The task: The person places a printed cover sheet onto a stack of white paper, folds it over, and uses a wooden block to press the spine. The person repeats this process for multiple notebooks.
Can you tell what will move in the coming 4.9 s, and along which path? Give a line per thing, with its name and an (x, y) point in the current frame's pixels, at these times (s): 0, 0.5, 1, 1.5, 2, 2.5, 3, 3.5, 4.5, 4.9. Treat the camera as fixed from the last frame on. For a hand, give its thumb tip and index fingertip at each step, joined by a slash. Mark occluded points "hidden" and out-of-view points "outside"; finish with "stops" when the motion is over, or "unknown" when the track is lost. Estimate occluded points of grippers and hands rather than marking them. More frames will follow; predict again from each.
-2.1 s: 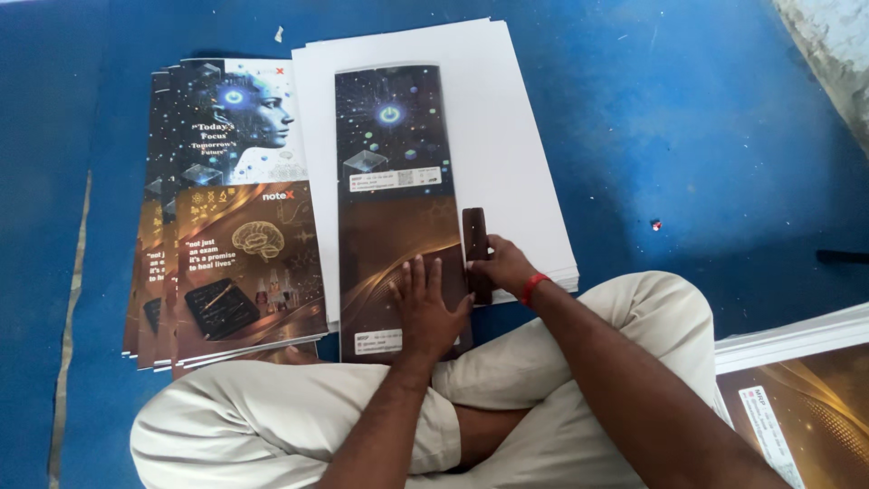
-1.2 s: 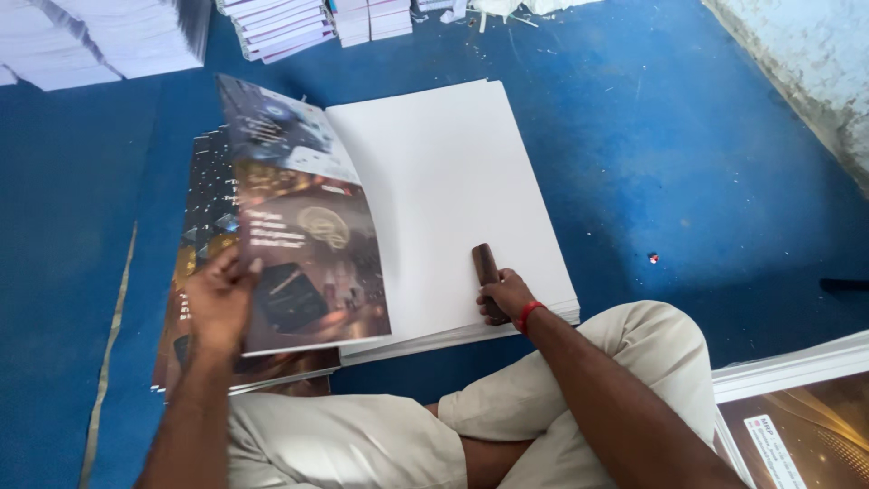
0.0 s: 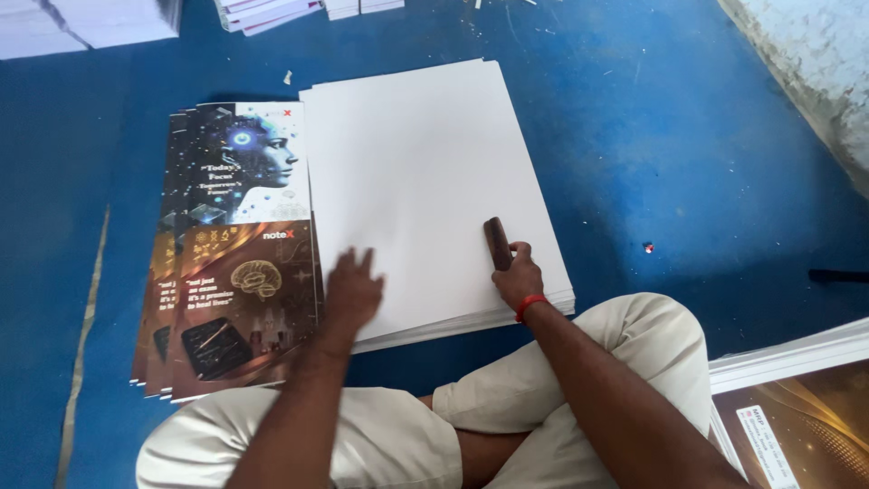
printed cover sheet with white inside: (428, 197) (428, 197) (428, 197) (428, 197) (427, 188) (432, 190) (415, 192) (422, 181) (417, 175) (428, 180)
dark brown wooden block: (501, 254) (509, 229) (561, 223) (552, 226) stops
left hand: (380, 276)/(365, 248) (421, 299)/(399, 262) (420, 297)/(396, 261) (423, 305)/(405, 265) (408, 292)/(378, 262) (371, 283)/(339, 268) (357, 269)/(338, 259) (383, 254)/(370, 258) (407, 279)/(400, 276) (403, 285)/(395, 278)
right hand: (497, 276)/(515, 245) (507, 251)/(529, 233) (555, 244)/(581, 228) (512, 245)/(550, 222) (523, 245)/(564, 226) (538, 244)/(560, 200) (487, 235)/(504, 191) (445, 258)/(415, 229) (424, 234)/(419, 190) (430, 203)/(454, 137)

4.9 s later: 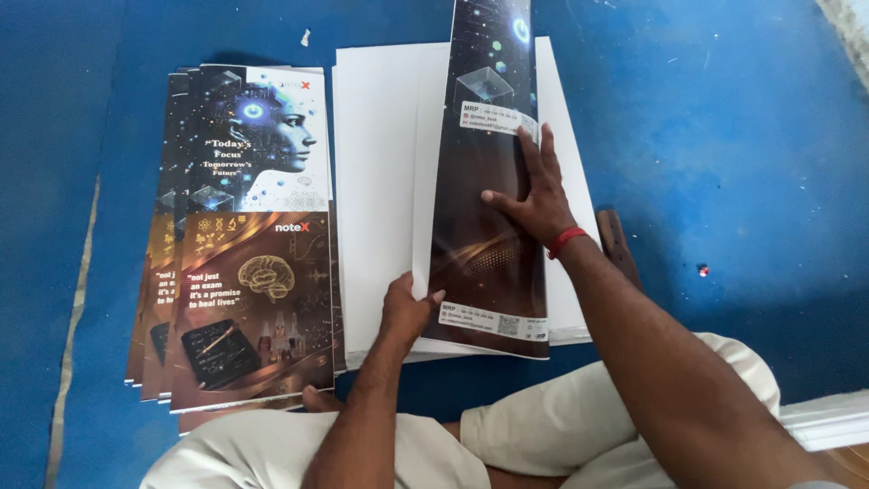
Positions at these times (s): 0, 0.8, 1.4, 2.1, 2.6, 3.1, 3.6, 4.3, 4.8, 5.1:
left hand: (444, 292)/(434, 282) (418, 350)/(419, 345) (419, 353)/(422, 349) (420, 351)/(425, 354) (422, 350)/(427, 353) (419, 355)/(423, 355) (420, 352)/(425, 354) (424, 356)/(428, 357) (425, 357)/(428, 358) (419, 362)/(417, 354)
right hand: (483, 202)/(521, 128) (467, 215)/(491, 146) (460, 221)/(486, 155) (456, 222)/(482, 160) (453, 222)/(479, 160) stops

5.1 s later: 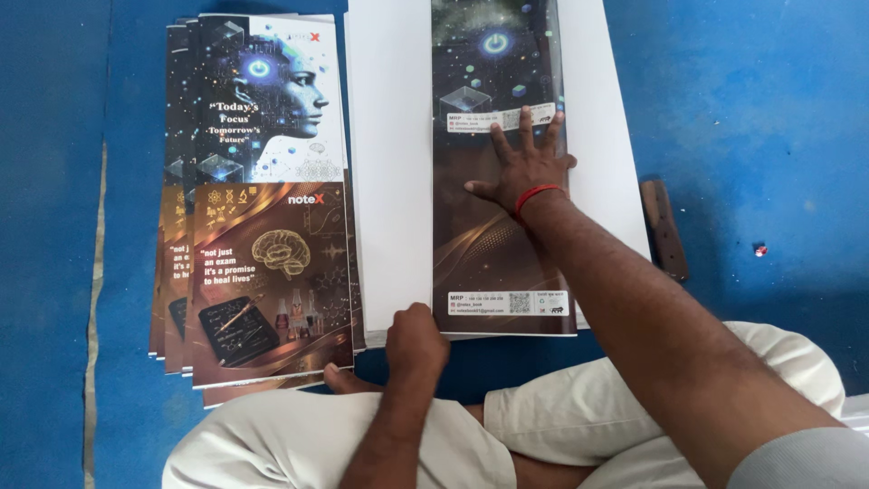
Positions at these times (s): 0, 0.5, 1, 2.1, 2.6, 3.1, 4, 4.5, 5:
printed cover sheet with white inside: (500, 158) (494, 159) (491, 158) (487, 158) (489, 157) (483, 150) stops
dark brown wooden block: (664, 230) (664, 230) (664, 230) (664, 230) (664, 230) (664, 230) (668, 216) (672, 188) (532, 120)
left hand: (432, 336)/(430, 327) (439, 301)/(433, 321) (440, 301)/(428, 312) (439, 301)/(423, 312) (435, 253)/(419, 252) (464, 205)/(463, 162) (466, 215)/(468, 166) stops
right hand: (466, 189)/(495, 124) (462, 191)/(489, 125) (460, 194)/(486, 125) (455, 192)/(479, 123) (456, 192)/(480, 124) (462, 185)/(480, 121) (664, 208)/(681, 208) (661, 195)/(670, 195) (521, 146)/(513, 130)

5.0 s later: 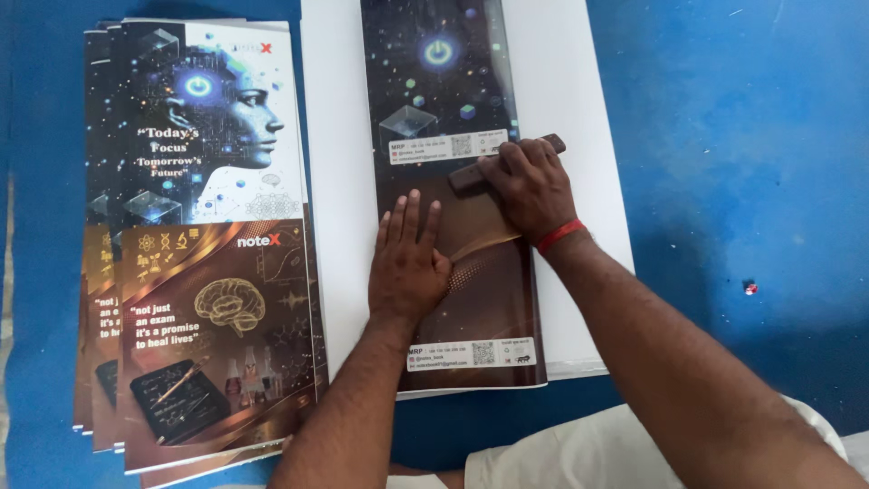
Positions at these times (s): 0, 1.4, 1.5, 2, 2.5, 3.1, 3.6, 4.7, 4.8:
dark brown wooden block: (506, 163) (506, 204) (509, 214) (516, 242) (521, 279) (523, 297) (531, 336) (522, 399) (514, 390)
right hand: (493, 176)/(484, 159) (502, 217)/(485, 198) (501, 226)/(488, 207) (505, 253)/(496, 232) (507, 288)/(499, 265) (513, 307)/(502, 284) (519, 355)/(507, 321) (527, 403)/(517, 389) (528, 392)/(514, 378)

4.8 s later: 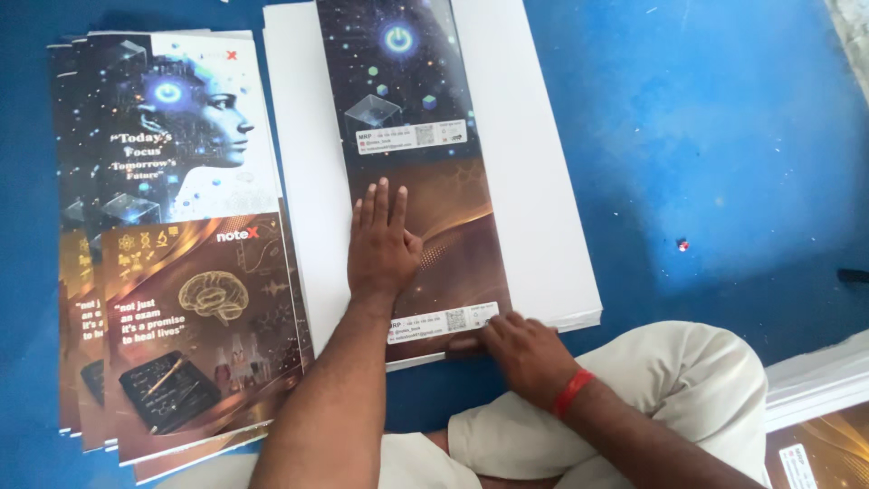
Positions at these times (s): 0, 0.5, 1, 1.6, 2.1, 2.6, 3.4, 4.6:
printed cover sheet with white inside: (415, 166) (410, 181) (400, 197) (397, 204) stops
dark brown wooden block: (489, 341) (498, 276) (492, 257) (483, 227) (470, 197) (459, 175) (452, 150) (443, 125)
left hand: (405, 237)/(400, 189) (400, 250)/(397, 204) (416, 251)/(393, 217) (418, 262)/(401, 222) stops
right hand: (503, 348)/(490, 338) (498, 280)/(491, 270) (496, 255)/(488, 248) (482, 236)/(483, 219) (473, 210)/(471, 190) (464, 184)/(463, 167) (455, 161)/(458, 145) (447, 136)/(451, 120)

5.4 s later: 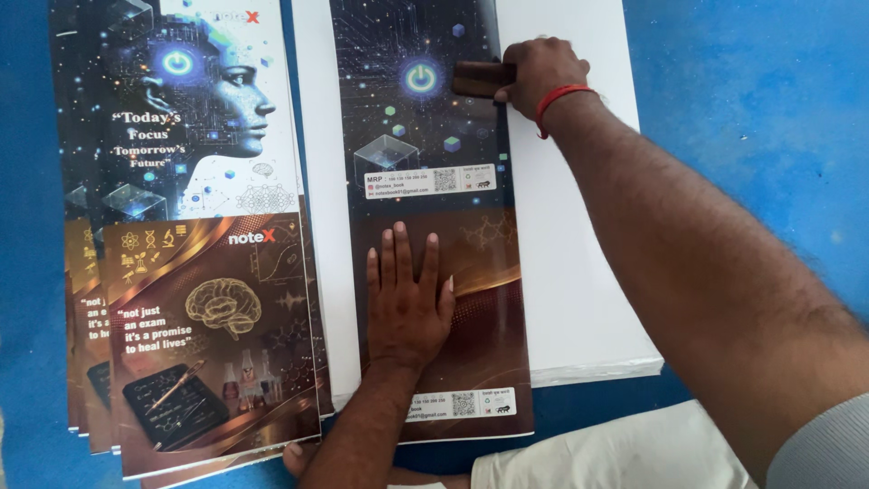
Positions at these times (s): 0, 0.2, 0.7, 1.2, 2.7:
dark brown wooden block: (497, 80) (496, 77) (495, 69) (493, 61) (480, 31)
right hand: (502, 95)/(510, 71) (501, 92)/(509, 68) (500, 84)/(509, 57) (499, 76)/(510, 52) (494, 38)/(509, 36)

